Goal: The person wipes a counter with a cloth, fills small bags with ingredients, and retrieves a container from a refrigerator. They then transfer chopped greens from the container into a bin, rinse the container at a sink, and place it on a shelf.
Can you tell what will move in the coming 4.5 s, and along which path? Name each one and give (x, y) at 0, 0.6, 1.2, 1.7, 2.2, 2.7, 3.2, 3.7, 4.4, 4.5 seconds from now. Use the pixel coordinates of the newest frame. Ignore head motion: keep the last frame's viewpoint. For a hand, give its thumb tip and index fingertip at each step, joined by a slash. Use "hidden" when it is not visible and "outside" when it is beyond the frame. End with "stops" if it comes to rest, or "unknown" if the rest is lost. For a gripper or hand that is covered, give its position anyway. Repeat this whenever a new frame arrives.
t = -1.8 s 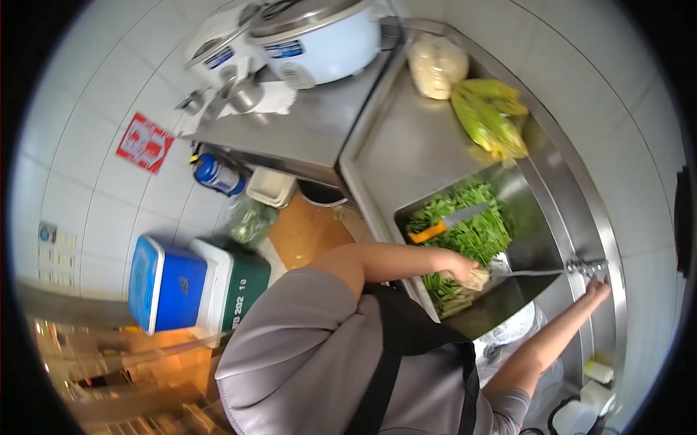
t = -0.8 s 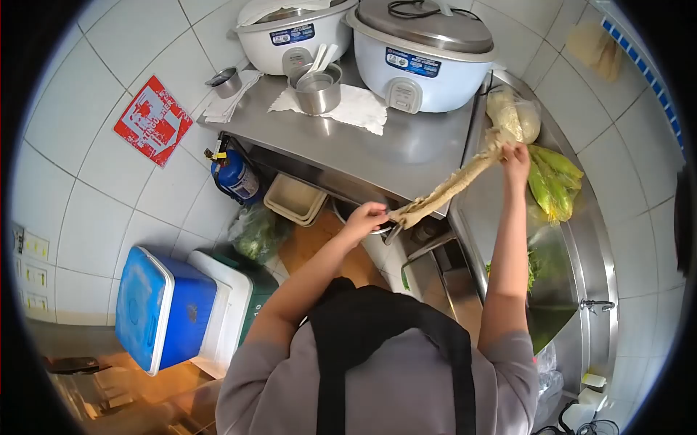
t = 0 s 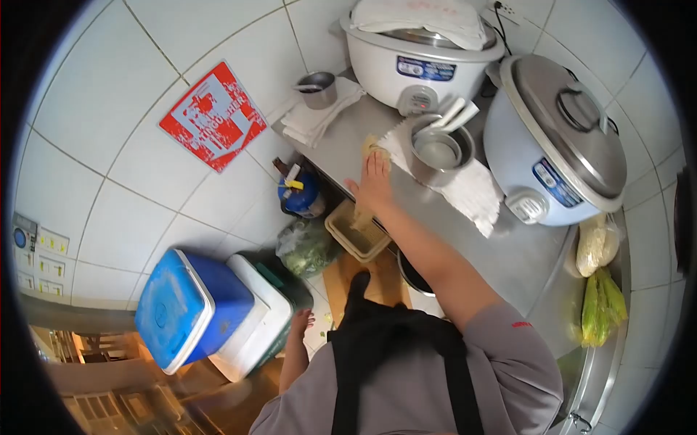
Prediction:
tan cloth: (371, 147) (335, 167) outside outside outside outside outside outside outside outside
orange-handled knife: (525, 368) (525, 368) (525, 368) (525, 368) (529, 369) (537, 365) outside (598, 427) (582, 399) (582, 410)
left hand: (309, 308)/(311, 308) (348, 191)/(352, 189) (477, 374)/(477, 374) outside (516, 388)/(518, 383) (533, 380)/(532, 372) outside (600, 433)/(604, 427) (590, 393)/(596, 389) (586, 404)/(592, 401)
right hand: (348, 179)/(369, 155) (350, 203)/(343, 170) outside outside outside outside outside outside outside outside

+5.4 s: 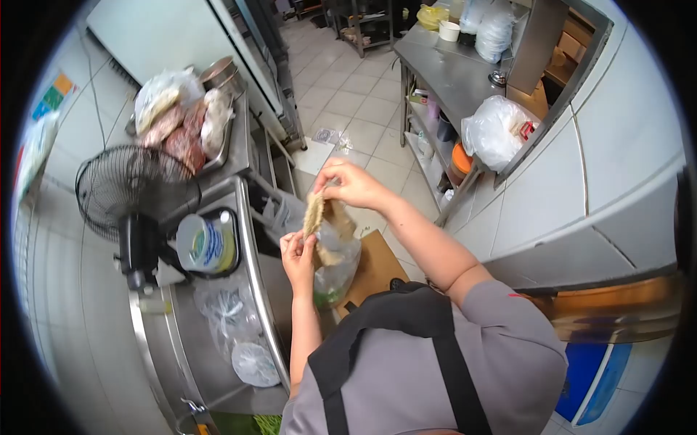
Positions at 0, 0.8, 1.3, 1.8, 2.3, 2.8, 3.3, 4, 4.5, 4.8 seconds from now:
tan cloth: (325, 223) (450, 85) (435, 54) (446, 63) (456, 73) (451, 42) (428, 33) (426, 21) (425, 10) (399, 4)
yellow plastic bag marked MARKET: (432, 16) (432, 16) (432, 16) (432, 16) (432, 16) (432, 16) (437, 17) (412, 8) outside outside
left hand: (311, 235)/(303, 228) (406, 54)/(409, 50) (354, 72)/(355, 72) (280, 43)/(279, 43) (338, 33)/(339, 34) (409, 16)/(409, 19) (430, 7)/(432, 12) (401, 2)/(406, 5) outside outside
right hand: (321, 196)/(315, 192) (463, 76)/(471, 71) (419, 57)/(423, 51) (385, 39)/(383, 33) (459, 68)/(467, 65) (445, 38)/(460, 37) (417, 31)/(434, 32) (418, 20)/(430, 21) (421, 11)/(425, 7) (407, 2)/(408, 2)

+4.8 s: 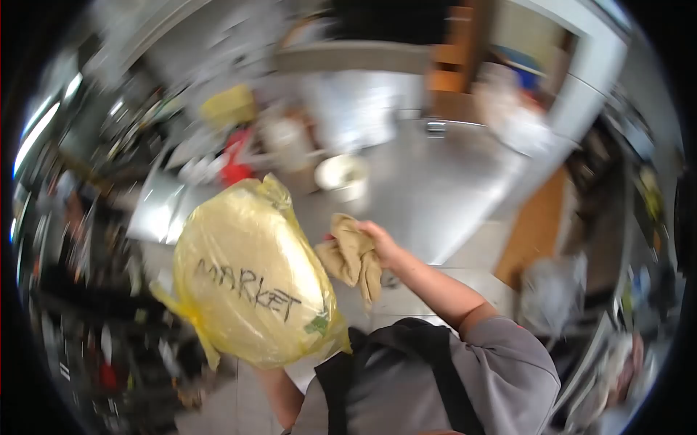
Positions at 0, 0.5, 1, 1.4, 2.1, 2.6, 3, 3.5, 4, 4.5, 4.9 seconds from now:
tan cloth: (353, 254) (555, 289) hidden hidden (563, 183) (473, 187) (432, 140) (421, 154) (404, 163) (388, 199) (284, 199)
yellow plastic bag marked MARKET: (253, 274) (567, 210) hidden hidden hidden hidden hidden hidden hidden hidden hidden
left hand: (218, 329)/(225, 300) (549, 165)/(567, 168) (597, 159)/(599, 171) (561, 161)/(561, 167) (557, 218)/(555, 217) (320, 399)/(320, 387) (287, 388)/(293, 381) (245, 311)/(247, 311) (233, 247)/(236, 245) (224, 257)/(226, 255) (171, 287)/(175, 285)
right hand: (354, 229)/(332, 232) (595, 262)/(582, 236) unknown

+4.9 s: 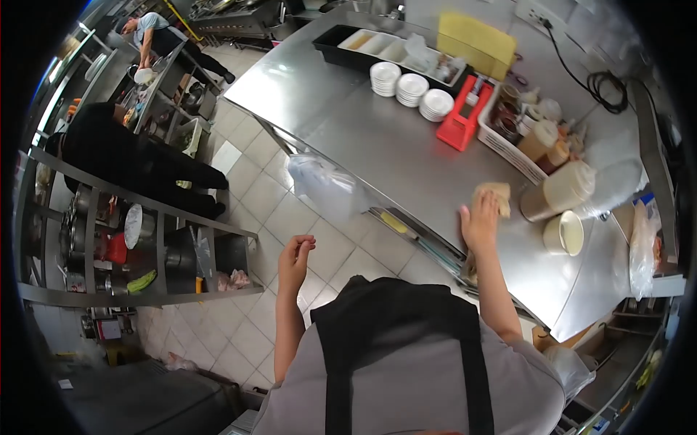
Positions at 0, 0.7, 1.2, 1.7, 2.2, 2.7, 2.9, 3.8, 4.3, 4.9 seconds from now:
tan cloth: (491, 200) (294, 83) (286, 53) (349, 122) (503, 246) (586, 302) (564, 287) stops
glass jar of dark sauce: hidden hidden hidden hidden (460, 75) (506, 121) (509, 124) (395, 113) (392, 127) (392, 127)
glass jar of red sauce: (504, 116) (504, 116) (504, 116) (504, 116) (504, 116) (504, 116) (504, 116) (500, 116) (500, 107) (496, 189)
white paper napkin: hidden hidden hidden hidden hidden hidden hidden (491, 127) (491, 127) (420, 76)
left hand: (310, 239)/(313, 237) (243, 194)/(248, 194) (214, 201)/(217, 204) (261, 64)/(264, 65) (348, 86)/(352, 90) (504, 132)/(501, 107) (510, 136)/(506, 108) (400, 113)/(394, 83) (408, 97)/(406, 63) (504, 145)/(506, 146)
right hand: (464, 206)/(485, 189) (264, 86)/(271, 74) (262, 57)/(268, 46) (305, 106)/(315, 90) (487, 240)/(495, 227) (615, 298)/(624, 293) (611, 270)/(626, 275) (503, 117)/(508, 112) (503, 108)/(514, 96) (495, 196)/(515, 179)

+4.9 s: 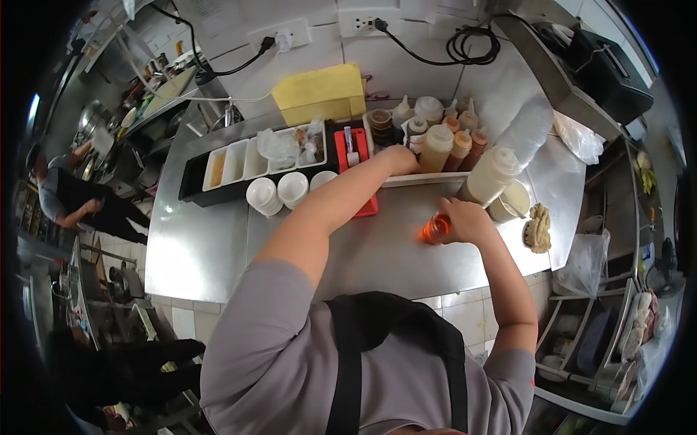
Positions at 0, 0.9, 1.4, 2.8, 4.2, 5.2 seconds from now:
tan cloth: (537, 228) (537, 228) (537, 228) (537, 228) (537, 228) (502, 204)
glass jar of dark sauce: (306, 237) (306, 237) (306, 237) (164, 199) (195, 166) (195, 166)
glass jar of red sauce: (436, 228) (423, 232) (343, 221) (174, 175) (195, 184) (195, 184)
large translucent squeeze bottle: (489, 176) (489, 176) (489, 176) (489, 176) (489, 176) (471, 186)
white paper napkin: (295, 169) (201, 173) (212, 180) (165, 187) hidden hidden
left hand: (411, 173)/(412, 171) (189, 165)/(187, 163) (203, 172)/(203, 171) (160, 209)/(154, 189) (172, 221)/(173, 213) (500, 202)/(486, 171)
right hand: (440, 239)/(446, 207) (433, 235)/(436, 210) (344, 227)/(345, 191) (175, 173)/(169, 159) (439, 190)/(446, 179) (510, 220)/(515, 202)

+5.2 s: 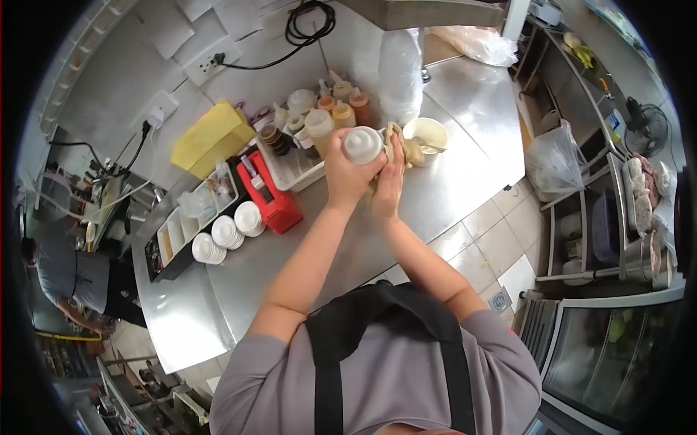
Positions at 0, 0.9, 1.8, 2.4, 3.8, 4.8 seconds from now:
tan cloth: (401, 150) (305, 272) (326, 222) stops
large translucent squeeze bottle: (362, 150) (255, 245) (206, 297) (200, 288) stops
small brown sauce cup: (269, 134) (269, 134) (266, 134) (284, 164) (278, 156) (399, 182)
small brown sauce cup: (279, 145) (279, 145) hidden hidden hidden (392, 202)
left hand: (384, 151)/(354, 130) (232, 268)/(206, 217) (193, 294)/(167, 288) (179, 285)/(148, 288) (267, 173)/(259, 162) (392, 213)/(383, 182)
right hand: (408, 162)/(409, 141) (287, 206)/(260, 219) (268, 141)/(260, 128) (291, 171)/(270, 156) (288, 167)/(269, 149) (400, 195)/(394, 164)

